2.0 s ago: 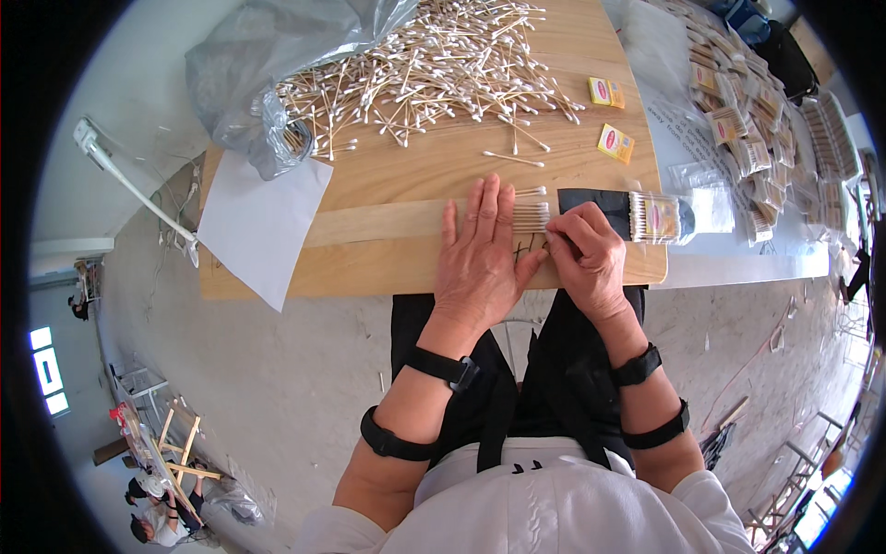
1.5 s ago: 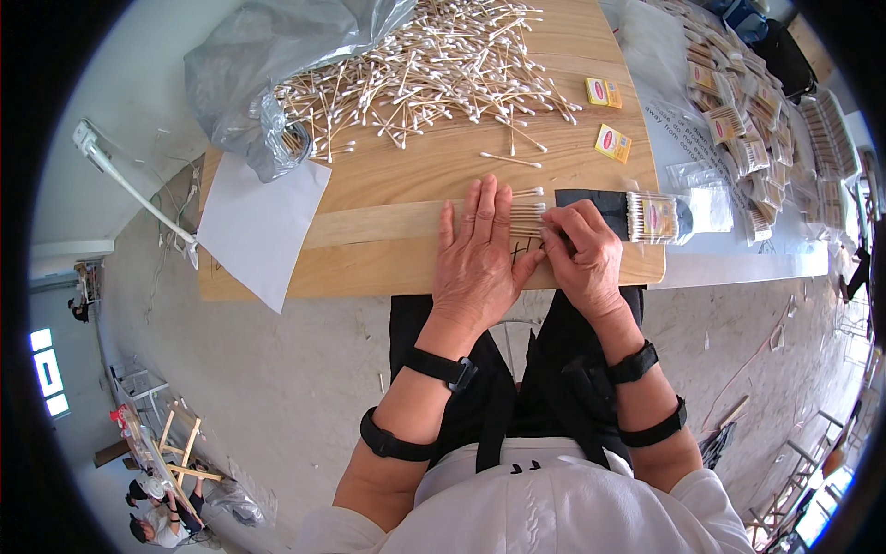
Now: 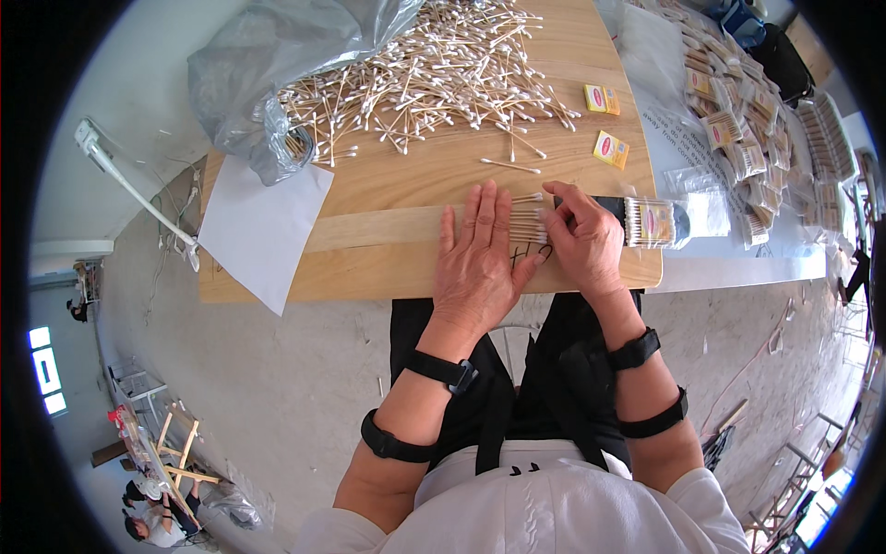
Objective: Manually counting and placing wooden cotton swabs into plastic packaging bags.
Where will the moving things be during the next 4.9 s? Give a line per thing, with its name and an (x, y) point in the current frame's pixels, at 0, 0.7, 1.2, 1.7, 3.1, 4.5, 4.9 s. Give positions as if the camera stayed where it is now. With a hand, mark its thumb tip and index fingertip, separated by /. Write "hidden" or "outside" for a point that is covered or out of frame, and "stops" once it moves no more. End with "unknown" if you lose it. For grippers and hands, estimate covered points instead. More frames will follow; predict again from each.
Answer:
bunch of wooden cotton swabs: (522, 219) (524, 221) (525, 222) (525, 222) (521, 224) (534, 227) (542, 224)
right hand: (551, 215)/(551, 195) (534, 159)/(544, 147) (534, 163)/(537, 162) (522, 177)/(512, 175) (563, 215)/(565, 195) (535, 266)/(550, 209) (577, 265)/(598, 206)

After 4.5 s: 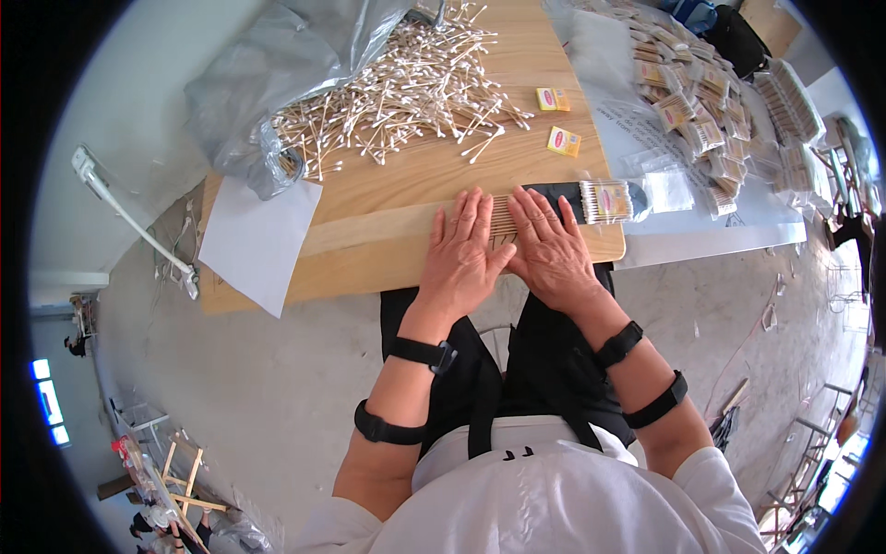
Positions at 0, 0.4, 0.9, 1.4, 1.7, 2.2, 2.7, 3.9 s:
bunch of wooden cotton swabs: (501, 217) (508, 215) (563, 203) (573, 201) (574, 203) hidden hidden hidden
left hand: (512, 250)/(486, 197) (519, 261)/(495, 205) (564, 250)/(545, 192) (574, 207)/(544, 162) (574, 183)/(548, 155) (531, 179)/(521, 157) (433, 208)/(423, 193) (470, 221)/(462, 187)
right hand: (506, 253)/(515, 201) (544, 248)/(556, 192) (591, 220)/(611, 179) (635, 195)/(655, 174) (627, 175)/(610, 179) (631, 180)/(620, 184) (516, 156)/(508, 139) (485, 164)/(487, 162)

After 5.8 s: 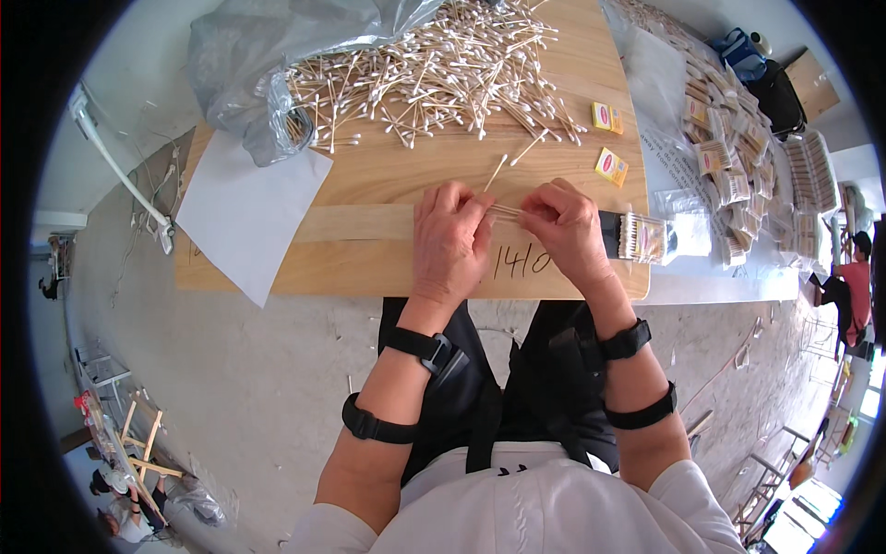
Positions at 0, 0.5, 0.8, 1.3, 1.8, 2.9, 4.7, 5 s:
bunch of wooden cotton swabs: (504, 212) (504, 221) (505, 220) (505, 218) (502, 220) (511, 218) (515, 191) (506, 214)
left hand: (487, 221)/(490, 203) (486, 220)/(490, 204) (485, 218)/(489, 203) (485, 220)/(488, 206) (486, 219)/(486, 211) (490, 223)/(491, 214) (539, 242)/(508, 173) (510, 230)/(475, 176)
right hand: (525, 219)/(530, 212) (523, 239)/(529, 233) (524, 239)/(530, 232) (527, 231)/(530, 225) (511, 183)/(506, 174) (528, 136)/(538, 138) (569, 201)/(567, 194) (573, 208)/(562, 185)

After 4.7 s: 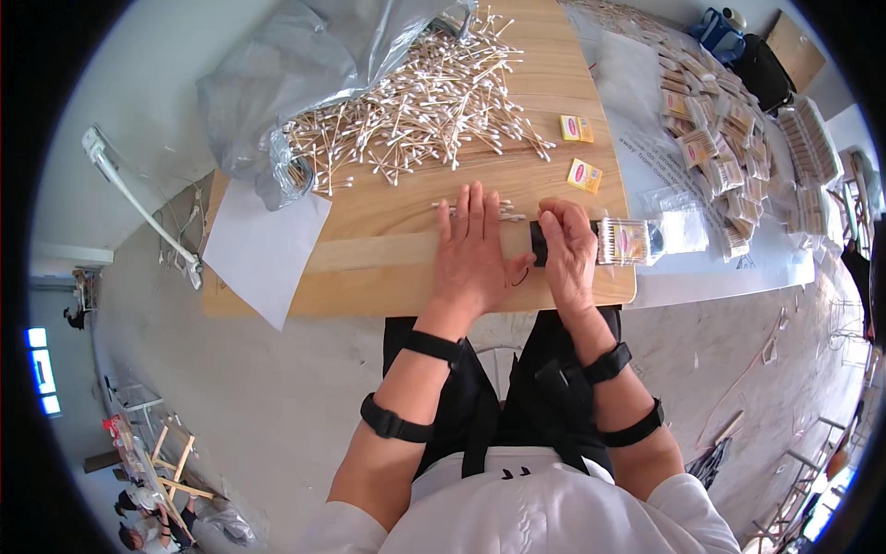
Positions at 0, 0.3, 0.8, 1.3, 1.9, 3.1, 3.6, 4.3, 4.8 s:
bunch of wooden cotton swabs: (496, 212) (487, 234) (495, 234) (501, 235) (500, 236) (502, 241) stops
left hand: (525, 256)/(488, 196) (491, 248)/(456, 202) (474, 222)/(456, 188) (512, 276)/(485, 215) unknown
right hand: (546, 214)/(544, 208) (547, 221)/(538, 200) (544, 206)/(530, 189) (528, 248)/(526, 240) (524, 253)/(523, 246) (521, 250)/(520, 241) (521, 253)/(522, 235) (523, 243)/(527, 228) (546, 151)/(559, 142)

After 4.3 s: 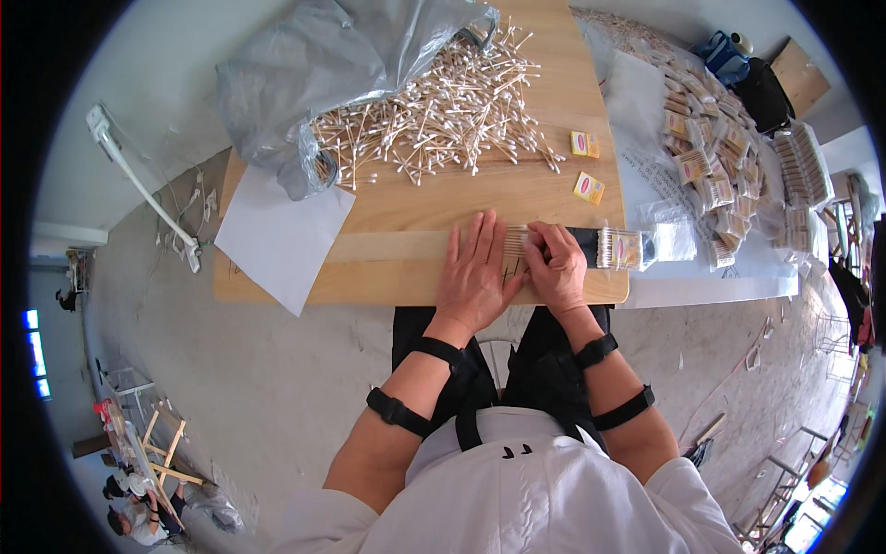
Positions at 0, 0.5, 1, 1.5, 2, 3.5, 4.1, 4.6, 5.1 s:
bunch of wooden cotton swabs: (511, 242) (512, 244) (512, 244) hidden hidden (512, 240) (504, 236) (502, 244) (535, 240)
right hand: (529, 245)/(533, 231) (553, 162)/(565, 154) (547, 201)/(547, 205) (519, 215)/(524, 217) (536, 198)/(542, 197) (539, 218)/(537, 200) (522, 243)/(522, 212) (507, 272)/(513, 226) (589, 264)/(609, 225)

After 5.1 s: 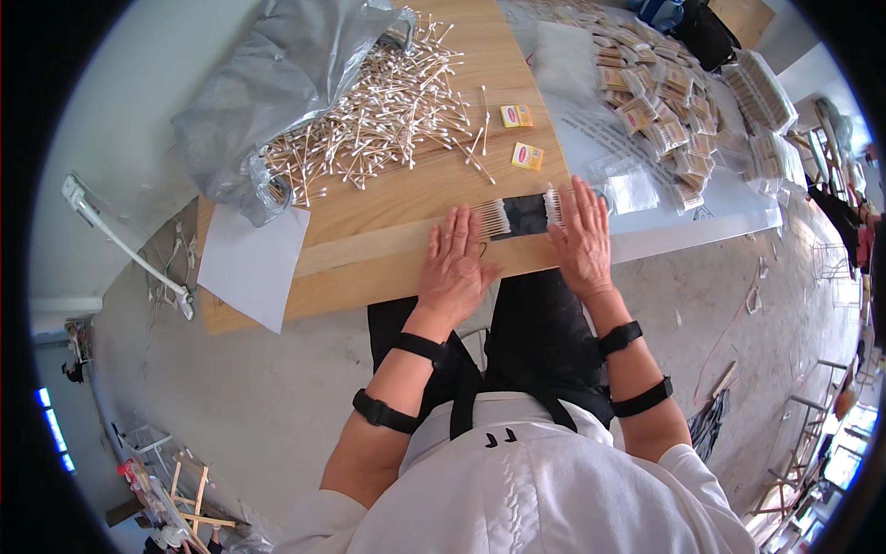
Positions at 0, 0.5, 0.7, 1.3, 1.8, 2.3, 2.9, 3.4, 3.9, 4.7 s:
clear plastic swab bag with yellow label: (562, 205) (566, 208) (566, 209) (567, 211) (577, 208) (577, 204) (592, 203) (598, 202) stops
bunch of wooden cotton swabs: (487, 219) (537, 212) (542, 212) (540, 213) hidden hidden hidden hidden hidden hidden
left hand: (496, 265)/(472, 214) (545, 259)/(526, 206) (555, 250)/(536, 199) (541, 199)/(521, 174) (534, 206)/(527, 193) (523, 192)/(526, 196) (512, 184)/(526, 191) (520, 182)/(544, 193) (540, 196)/(545, 208) (561, 199)/(554, 195)
right hand: (546, 231)/(557, 189) (557, 224)/(569, 187) (559, 222)/(573, 186) (590, 188)/(578, 188) (608, 196)/(596, 191) (568, 202)/(573, 195) (582, 196)/(578, 191) (586, 194)/(585, 185) (586, 193)/(584, 184) (578, 193)/(578, 186)

